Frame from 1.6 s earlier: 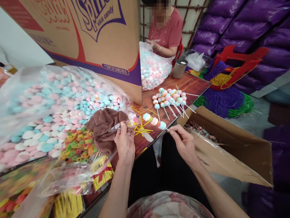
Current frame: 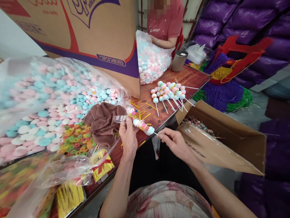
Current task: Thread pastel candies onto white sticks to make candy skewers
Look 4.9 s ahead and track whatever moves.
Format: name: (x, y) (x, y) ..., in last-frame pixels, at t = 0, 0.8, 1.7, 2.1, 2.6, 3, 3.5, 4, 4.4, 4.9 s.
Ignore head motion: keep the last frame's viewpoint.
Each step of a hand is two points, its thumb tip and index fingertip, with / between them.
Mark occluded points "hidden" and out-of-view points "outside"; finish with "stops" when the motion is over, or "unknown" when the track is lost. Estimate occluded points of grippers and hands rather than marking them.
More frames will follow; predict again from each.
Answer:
pastel candy skewer: (143, 127) (142, 124) (137, 117) (126, 124) (110, 127) (110, 126) (115, 120) (115, 118) (116, 116) (129, 115)
clear printed candy wrapper: (129, 121) (137, 119) (138, 118) (125, 123) (110, 125) (109, 124) (115, 118) (114, 116) (115, 114) (128, 114)
gold twist tie: hidden hidden hidden hidden hidden hidden (126, 117) (131, 113) (131, 118) (129, 125)
left hand: (130, 116)/(132, 118) (141, 119)/(144, 121) (149, 126)/(151, 127) (132, 135)/(136, 130) (114, 137)/(114, 131) (114, 135)/(112, 137) (120, 128)/(118, 131) (121, 127)/(114, 129) (123, 125)/(117, 127) (130, 124)/(128, 130)
right hand: (160, 134)/(159, 140) (154, 135)/(153, 138) (148, 136)/(150, 143) (137, 137)/(140, 144) (131, 132)/(131, 135) (131, 127)/(130, 130) (133, 116)/(129, 111) (137, 110)/(137, 113) (137, 115)/(137, 118) (135, 125)/(137, 128)

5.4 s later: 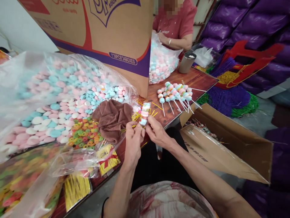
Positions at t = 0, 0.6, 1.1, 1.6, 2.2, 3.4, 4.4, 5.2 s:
pastel candy skewer: (145, 115) (141, 116) (148, 113) (161, 118) (228, 120) hidden hidden hidden
clear printed candy wrapper: (145, 113) (142, 114) (148, 112) (161, 117) (228, 120) hidden hidden hidden
gold twist tie: (140, 126) (143, 127) (149, 123) (164, 128) (227, 113) hidden hidden hidden
pastel candy skewer: (161, 96) (161, 96) (161, 96) (161, 96) (161, 96) (161, 96) (160, 97) (158, 123)
clear printed candy wrapper: hidden hidden hidden hidden (136, 107) (153, 119) (135, 120) (132, 119)
left hand: (142, 123)/(140, 126) (144, 125)/(142, 128) (148, 121)/(149, 123) (165, 126)/(164, 136) (139, 108)/(137, 104) (146, 113)/(149, 112) (131, 115)/(131, 119) (127, 113)/(130, 118)
right hand: (145, 125)/(147, 128) (148, 127)/(146, 128) (153, 125)/(150, 129) (170, 128)/(168, 134) (209, 118)/(204, 117) (154, 114)/(158, 123) (164, 105)/(163, 106) (179, 128)/(176, 129)

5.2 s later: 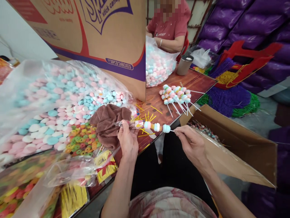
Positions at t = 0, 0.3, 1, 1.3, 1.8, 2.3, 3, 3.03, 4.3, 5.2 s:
pastel candy skewer: (156, 127) (155, 129) (153, 131) (152, 133) (152, 132) (151, 133) (150, 132) (150, 132) (153, 126) (147, 131)
clear printed candy wrapper: (130, 124) (129, 123) (126, 125) (127, 126) (134, 127) (134, 127) (136, 124) (136, 123) (147, 119) (142, 125)
left hand: (125, 118)/(129, 123) (127, 119)/(130, 123) (123, 120)/(127, 127) (125, 120)/(128, 125) (131, 121)/(135, 123) (130, 121)/(133, 124) (144, 123)/(145, 124) (145, 123)/(145, 124) (160, 126)/(163, 129) (145, 118)/(148, 123)
right hand: (178, 132)/(175, 134) (177, 134)/(173, 136) (171, 138)/(170, 144) (171, 142)/(169, 144) (169, 139)/(168, 144) (166, 142)/(164, 148) (164, 142)/(162, 148) (164, 143)/(161, 149) (163, 139)/(159, 139) (157, 139)/(156, 145)

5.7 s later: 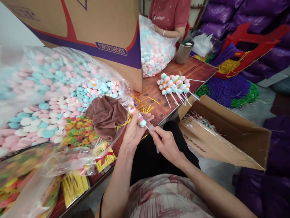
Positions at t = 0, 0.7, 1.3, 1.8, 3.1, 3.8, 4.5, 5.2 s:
pastel candy skewer: (138, 118) (139, 121) (139, 119) (140, 119) (141, 111) (134, 111) (119, 119) (120, 117)
clear printed candy wrapper: (136, 115) (134, 116) (136, 117) (137, 116) (139, 110) (134, 111) (118, 118) (120, 116)
right hand: (151, 132)/(151, 139) (155, 132)/(154, 138) (151, 129)/(148, 133) (151, 127)/(149, 130) (151, 124)/(150, 129) (148, 132)/(150, 141) (133, 133)/(137, 141) (141, 122)/(140, 123)

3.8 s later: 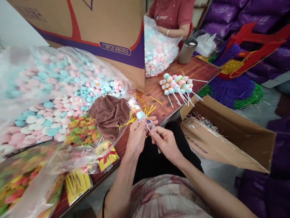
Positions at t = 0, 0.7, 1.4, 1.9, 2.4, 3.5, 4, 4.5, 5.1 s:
pastel candy skewer: (137, 111) (122, 118) (123, 117) (122, 114) (122, 113) (121, 111) (120, 111) (131, 108) (141, 110)
clear printed candy wrapper: (137, 110) (122, 117) (123, 115) (121, 113) (122, 111) (121, 109) (120, 109) (131, 106) (141, 108)
gold twist tie: hidden hidden hidden hidden hidden hidden (128, 104) (134, 120) (141, 123)
left hand: (147, 117)/(150, 118) (133, 132)/(137, 131) (127, 126)/(125, 131) (125, 123)/(122, 128) (124, 122)/(118, 123) (125, 121)/(120, 123) (124, 122)/(119, 123) (136, 120)/(130, 121) (140, 120)/(137, 125)
right hand: (151, 131)/(153, 141) (136, 132)/(139, 141) (144, 121)/(142, 123) (138, 117)/(138, 120) (137, 109)/(135, 112) (134, 113)/(135, 114) (132, 105)/(131, 108) (137, 117)/(141, 117) (142, 121)/(146, 124)

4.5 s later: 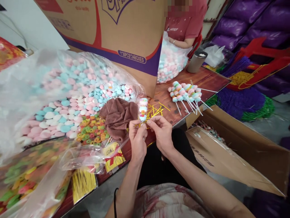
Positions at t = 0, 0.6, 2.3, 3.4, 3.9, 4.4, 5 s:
pastel candy skewer: (143, 111) (152, 114) (167, 117) hidden hidden hidden hidden
clear printed candy wrapper: (143, 110) (153, 112) (168, 115) hidden hidden hidden hidden
gold twist tie: (144, 123) (151, 127) (167, 123) hidden hidden hidden hidden
clear printed candy wrapper: hidden hidden hidden (137, 104) (139, 103) (153, 109) (161, 115)
bunch of pastel candy skewers: (185, 92) (185, 92) (185, 92) (185, 92) (181, 89) (179, 92) (177, 95)
left hand: (147, 124)/(140, 124) (151, 124)/(147, 129) (157, 120)/(166, 126) (138, 106)/(137, 102) (137, 102)/(138, 104) (150, 108)/(152, 111) (153, 116)/(162, 121)
right hand: (148, 121)/(151, 121) (153, 125)/(156, 129) (172, 123)/(170, 128) (190, 108)/(184, 107) (182, 85)/(183, 87) (164, 103)/(163, 101) (163, 114)/(167, 121)

